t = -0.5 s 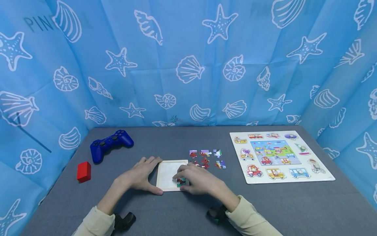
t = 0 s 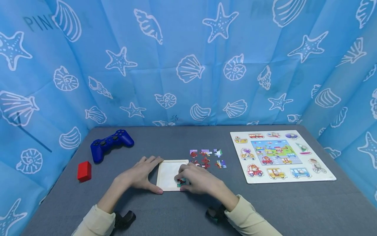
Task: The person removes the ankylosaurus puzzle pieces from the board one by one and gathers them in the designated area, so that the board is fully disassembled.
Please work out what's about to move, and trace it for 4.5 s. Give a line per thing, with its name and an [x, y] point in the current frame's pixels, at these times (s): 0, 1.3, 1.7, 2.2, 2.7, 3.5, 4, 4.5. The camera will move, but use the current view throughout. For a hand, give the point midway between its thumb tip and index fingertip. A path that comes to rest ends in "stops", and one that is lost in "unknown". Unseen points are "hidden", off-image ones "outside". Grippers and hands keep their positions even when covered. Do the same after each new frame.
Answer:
green-edged jigsaw puzzle piece: [181, 183] [181, 185] [182, 185] [183, 184] [194, 182] [219, 174] [222, 175] hidden
right hand: [181, 187] [182, 189] [182, 188] [183, 186] [194, 184] [219, 175] [222, 176] unknown

